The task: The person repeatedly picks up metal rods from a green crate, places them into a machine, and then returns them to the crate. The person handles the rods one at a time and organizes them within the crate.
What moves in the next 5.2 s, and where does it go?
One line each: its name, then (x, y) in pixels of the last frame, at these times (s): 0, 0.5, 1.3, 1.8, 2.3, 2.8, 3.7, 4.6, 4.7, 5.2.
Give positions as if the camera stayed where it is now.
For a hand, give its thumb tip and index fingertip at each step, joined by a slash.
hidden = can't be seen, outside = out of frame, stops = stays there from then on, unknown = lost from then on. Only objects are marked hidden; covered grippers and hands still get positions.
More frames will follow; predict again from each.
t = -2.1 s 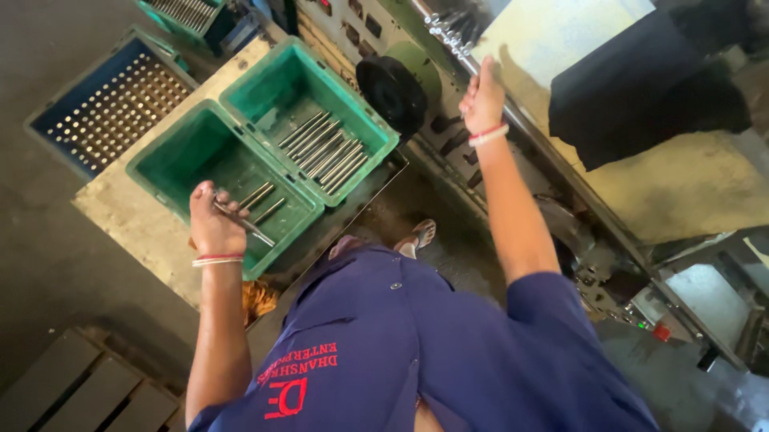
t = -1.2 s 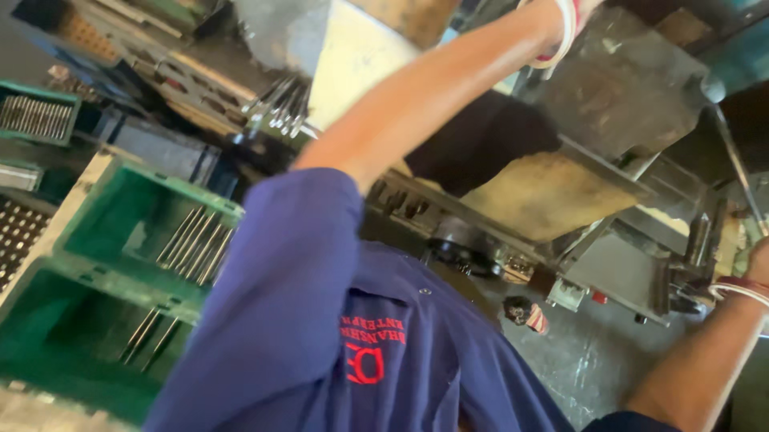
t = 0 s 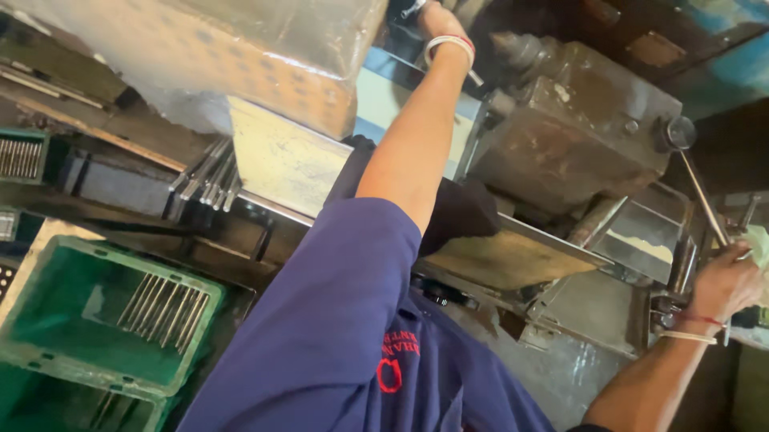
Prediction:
steel rod: (469, 72) (469, 52) (471, 15) (490, 17) hidden hidden hidden hidden hidden hidden
steel rod: (421, 6) (442, 7) (478, 9) (496, 51) (525, 119) (580, 245) (58, 397) (51, 403) (70, 417) (71, 399)
metal machine lever: (704, 198) (724, 184) (719, 188) (722, 204) (713, 196) hidden hidden hidden hidden hidden
small metal key: hidden hidden hidden hidden hidden hidden (185, 369) (75, 407) (64, 415) hidden
left hand: outside/(436, 8) (440, 4)/(435, 14) outside/(438, 10) outside/(461, 5) unknown
right hand: (745, 244)/(725, 258) outside/(736, 240) (759, 233)/(728, 252) (753, 255)/(743, 265) (660, 366)/(668, 362) (522, 370)/(512, 352) (186, 377)/(202, 373) (77, 410)/(91, 408) (70, 421)/(82, 418) (96, 408)/(88, 397)

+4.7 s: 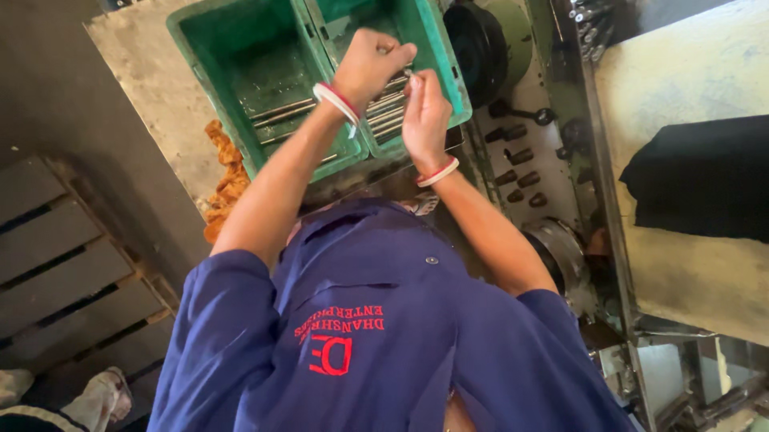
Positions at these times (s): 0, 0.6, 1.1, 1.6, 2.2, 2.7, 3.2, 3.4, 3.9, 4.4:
steel rod: (370, 84) (383, 72) hidden hidden hidden hidden hidden hidden hidden hidden
steel rod: (288, 134) (288, 134) (288, 134) (288, 134) (389, 102) (397, 110) (371, 63) (374, 79) (352, 127) (383, 90)
small metal key: (410, 76) hidden hidden hidden hidden hidden (410, 145) (423, 121) (405, 120) (404, 140)
left hand: (414, 60)/(394, 80) (374, 28)/(378, 52) (310, 88)/(307, 85) (309, 102)/(304, 98) (347, 56)/(352, 86) (371, 75)/(379, 84) (392, 63)/(382, 54) (412, 75)/(394, 81) (411, 89)/(388, 119) (425, 91)/(398, 114)
right hand: (411, 85)/(408, 93) (386, 99)/(388, 84) (428, 120)/(429, 108) (416, 126)/(421, 117) (407, 129)/(411, 141) (411, 133)/(421, 137) (408, 132)/(415, 138) (425, 126)/(426, 130) (413, 134)/(417, 125) (395, 152)/(412, 176)

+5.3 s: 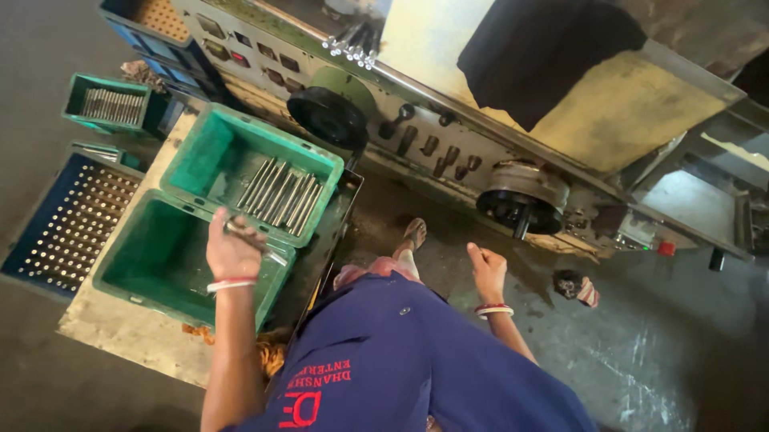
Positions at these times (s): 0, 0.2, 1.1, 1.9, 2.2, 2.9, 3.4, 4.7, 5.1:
steel rod: (257, 244) (265, 226) (240, 257) (244, 169) (292, 104) (506, 52) (585, 33) (599, 18) (598, 15)
small metal key: hidden hidden (443, 251) (548, 248) (638, 217) hidden hidden outside hidden
left hand: (216, 215)/(227, 215) (229, 195)/(242, 190) (209, 224)/(219, 221) (247, 131)/(250, 129) (310, 79)/(314, 95) unknown
right hand: (470, 243)/(478, 266) (458, 240)/(468, 261) (435, 247)/(444, 260) (538, 247)/(548, 250) (641, 222)/(653, 216) outside outside outside outside

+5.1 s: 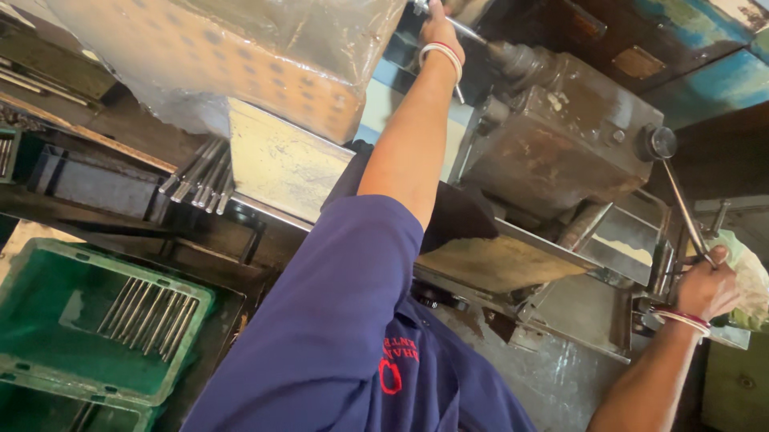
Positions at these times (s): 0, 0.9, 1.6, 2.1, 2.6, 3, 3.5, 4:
steel rod: (460, 28) hidden (461, 38) (472, 36) (487, 32) (384, 260) (61, 348) (99, 382)
steel rod: (454, 79) hidden (448, 42) hidden hidden hidden hidden hidden
metal machine lever: (686, 210) (683, 203) (685, 207) (685, 204) (703, 252) hidden hidden hidden
small metal key: hidden hidden hidden (702, 324) (578, 347) (500, 361) (346, 361) (128, 360)
left hand: outside/(441, 10) (427, 28)/(423, 30) (435, 33)/(423, 41) (442, 31)/(438, 33) (538, 23)/(538, 23) (398, 316)/(417, 254) (68, 345)/(62, 328) (95, 355)/(107, 357)
right hand: (725, 248)/(696, 262) (737, 236)/(697, 255) (727, 249)/(702, 269) (705, 260)/(722, 254) (535, 363)/(531, 364) (489, 338)/(486, 340) (396, 334)/(402, 338) (136, 353)/(144, 361)

